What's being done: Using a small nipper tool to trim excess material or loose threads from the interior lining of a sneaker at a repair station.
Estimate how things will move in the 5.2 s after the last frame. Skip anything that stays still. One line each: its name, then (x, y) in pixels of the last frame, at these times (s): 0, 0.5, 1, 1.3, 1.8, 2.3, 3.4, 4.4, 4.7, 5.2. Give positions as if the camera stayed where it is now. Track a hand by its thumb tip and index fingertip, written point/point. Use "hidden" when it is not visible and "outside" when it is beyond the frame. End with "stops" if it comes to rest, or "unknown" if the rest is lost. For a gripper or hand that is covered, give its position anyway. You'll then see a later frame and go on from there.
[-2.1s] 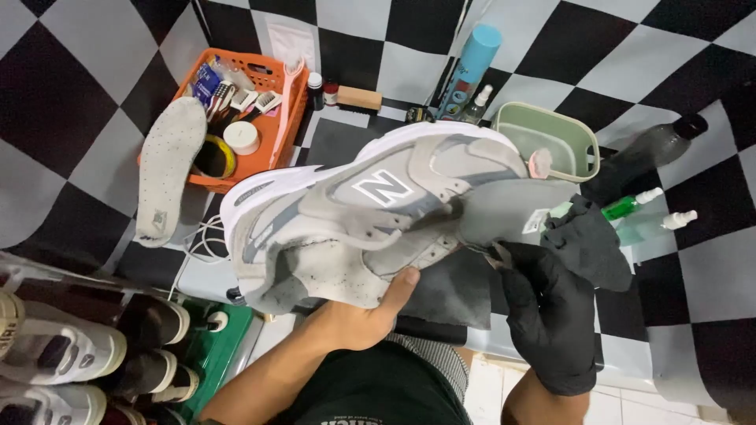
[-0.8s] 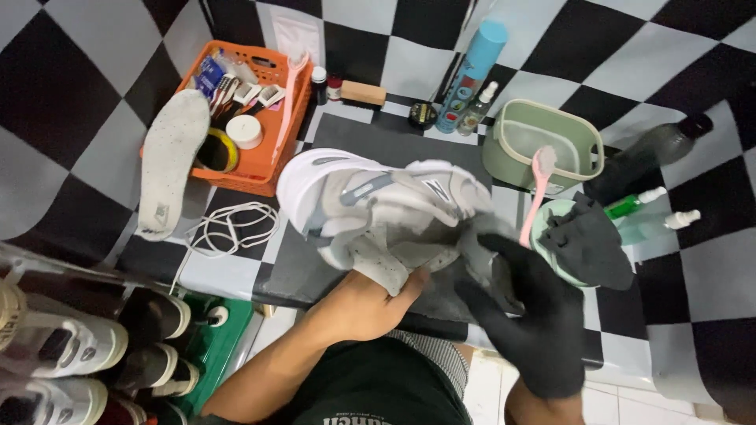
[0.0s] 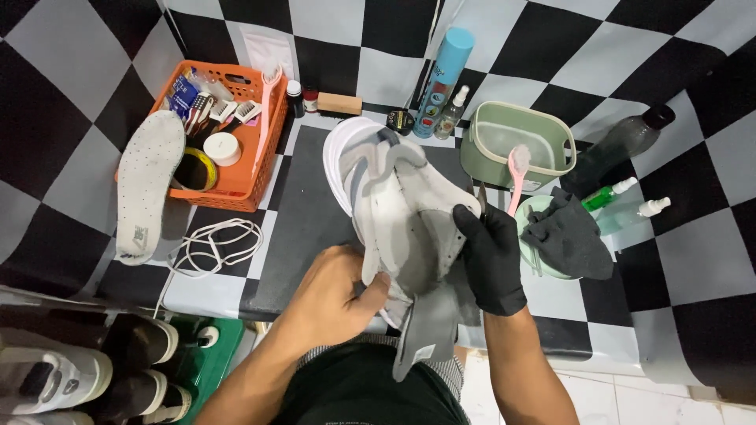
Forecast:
grey and white sneaker: (402, 224) (404, 200) (425, 179) (430, 170) (459, 164) (450, 160) (442, 160) (434, 156) (431, 152) (421, 148)
small metal thread nipper: (478, 198) (504, 201) (538, 218) (545, 209) (562, 201) (541, 193) hidden (452, 250) (445, 248) (474, 258)
left hand: (387, 274)/(349, 295) (391, 263)/(354, 300) (394, 267)/(362, 296) (402, 270)/(382, 281) (437, 295)/(386, 189) (405, 301)/(408, 243) (348, 277)/(356, 215) (334, 266)/(350, 239) (333, 265)/(350, 232) (331, 266)/(346, 233)
right hand: (458, 209)/(449, 215) (486, 213)/(479, 224) (514, 218)/(521, 209) (513, 221)/(518, 212) (505, 217)/(533, 207) (478, 212)/(506, 192) (424, 254)/(436, 240) (413, 247)/(415, 222) (418, 242)/(418, 227) (442, 240)/(445, 240)

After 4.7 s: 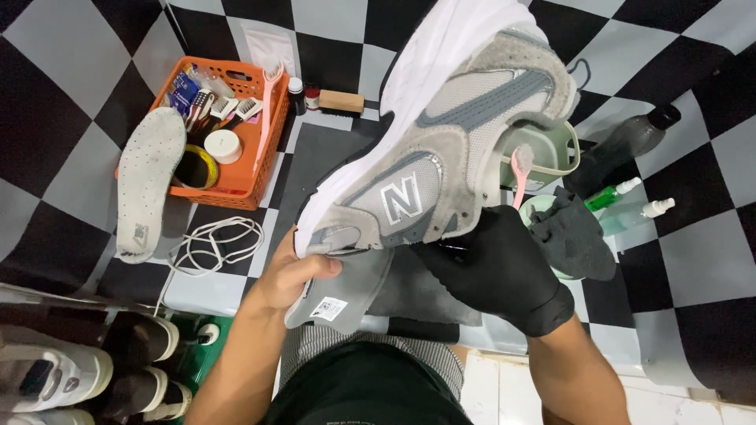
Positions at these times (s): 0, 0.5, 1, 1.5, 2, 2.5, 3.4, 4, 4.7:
grey and white sneaker: (435, 151) (425, 148) (401, 126) (480, 26) (491, 31) (497, 49) (450, 7) (462, 36) (469, 37)
small metal thread nipper: (449, 249) (479, 260) (490, 198) (545, 137) (502, 123) (472, 142) (566, 110) (532, 95) (542, 108)
left hand: (335, 265)/(352, 231) (333, 266)/(349, 233) (326, 245)/(342, 219) (368, 134)/(386, 105) (388, 121)/(399, 100) (398, 123)/(416, 53) (371, 92)/(420, 111) (363, 89)/(447, 117) (361, 90)/(446, 131)
right hand: (422, 243)/(422, 227) (447, 241)/(450, 241) (508, 214)/(486, 179) (546, 155)/(529, 125) (502, 145)/(506, 115) (450, 129)/(457, 152) (554, 114)/(548, 98) (532, 91)/(530, 72) (540, 106)/(540, 84)

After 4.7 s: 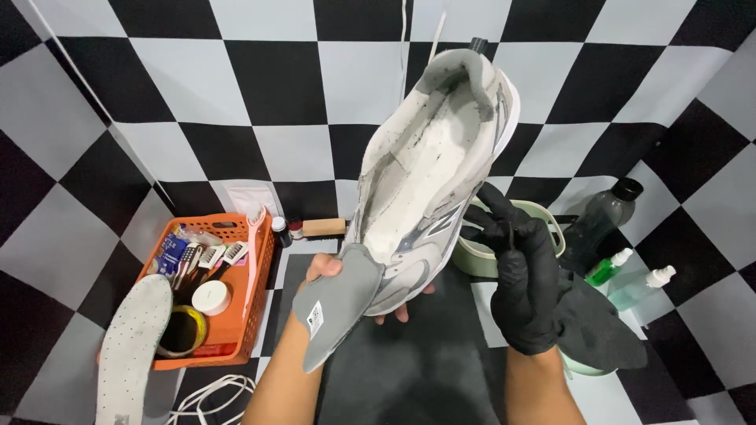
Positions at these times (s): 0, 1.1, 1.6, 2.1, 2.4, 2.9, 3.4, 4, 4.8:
grey and white sneaker: (423, 189) (416, 187) (417, 188) (429, 190) (436, 189) (423, 195) (422, 195) (464, 204) (490, 195)
small metal thread nipper: (510, 236) (510, 255) (507, 252) (514, 253) (525, 245) hidden hidden hidden (567, 209)
left hand: (331, 255)/(423, 272) (322, 263)/(411, 284) (325, 271)/(409, 286) (350, 281)/(411, 275) (350, 289)/(407, 271) (340, 279)/(405, 261) (334, 276)/(385, 236) (385, 293)/(409, 240) (424, 312)/(421, 221)
right hand: (507, 236)/(501, 213) (513, 248)/(511, 222) (516, 256)/(513, 226) (519, 261)/(515, 228) (523, 265)/(519, 231) (540, 256)/(518, 228) (555, 260)/(560, 231) (498, 253)/(536, 196) (536, 225)/(561, 192)

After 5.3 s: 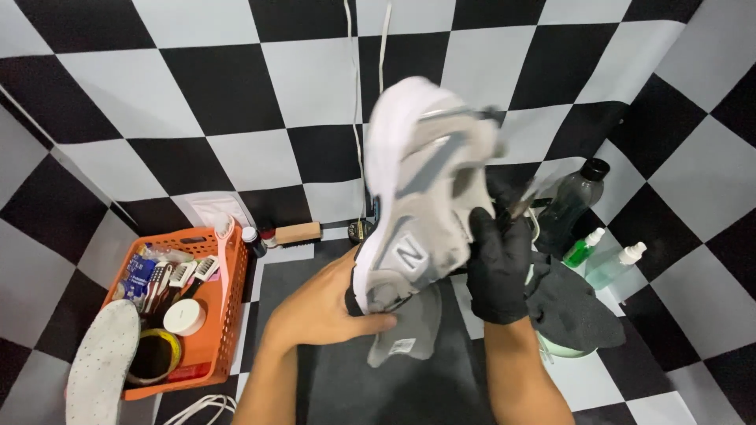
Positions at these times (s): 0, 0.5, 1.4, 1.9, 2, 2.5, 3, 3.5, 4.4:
grey and white sneaker: (423, 207) (345, 259) (337, 283) (353, 299) (351, 299) (345, 292) stops
small metal thread nipper: (522, 201) (349, 223) (335, 315) (368, 351) (365, 354) (337, 339) (336, 336) (331, 340) (330, 340)
left hand: (393, 320)/(396, 241) (307, 243)/(294, 213) (320, 340)/(296, 287) (332, 342)/(317, 289) (331, 331)/(318, 289) (331, 325)/(313, 287) (330, 331)/(314, 288) (322, 332)/(313, 287) (322, 327)/(312, 286)
right hand: (481, 212)/(494, 185) (379, 250)/(365, 222) (346, 310)/(317, 291) (364, 359)/(360, 334) (364, 364)/(366, 343) (340, 349)/(341, 325) (345, 341)/(340, 332) (333, 349)/(331, 335) (335, 347)/(334, 337)

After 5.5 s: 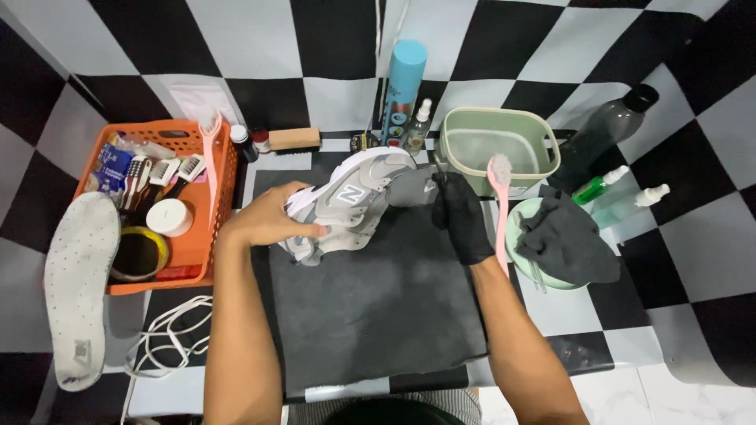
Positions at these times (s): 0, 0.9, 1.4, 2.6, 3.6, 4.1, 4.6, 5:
small metal thread nipper: (439, 175) (589, 254) (615, 290) (391, 250) (365, 241) (365, 243) (354, 245) (345, 247)
right hand: (447, 184)/(435, 183) (590, 250)/(589, 263) (625, 297)/(624, 319) (392, 253)/(389, 233) (361, 240)/(368, 239) (354, 239)/(363, 241) (361, 232)/(371, 239) (351, 247)/(348, 241)

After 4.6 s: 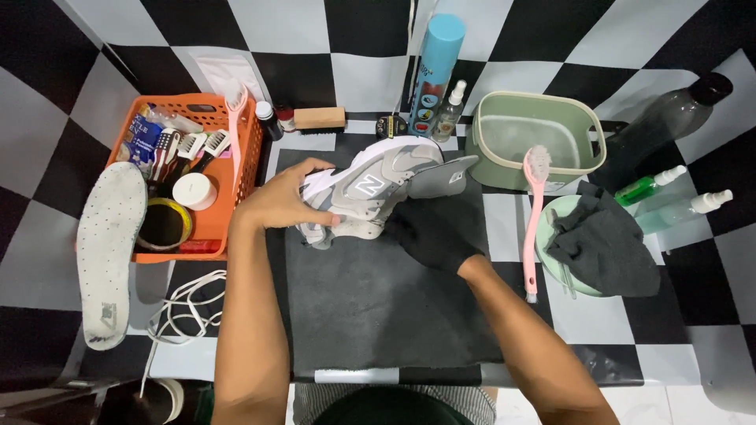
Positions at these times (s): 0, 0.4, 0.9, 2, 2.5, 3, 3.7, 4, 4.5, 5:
small metal thread nipper: (374, 231) (365, 232) (356, 231) (350, 230) (358, 230) (351, 229) (339, 233) (335, 234) stops
right hand: (382, 218)/(392, 226) (371, 233)/(368, 226) (360, 230)/(356, 224) (356, 231)/(356, 230) (363, 230)/(364, 233) (350, 227)/(355, 237) (345, 237)/(340, 228) (339, 237)/(335, 228) (338, 239)/(332, 230) (345, 242)/(332, 235)

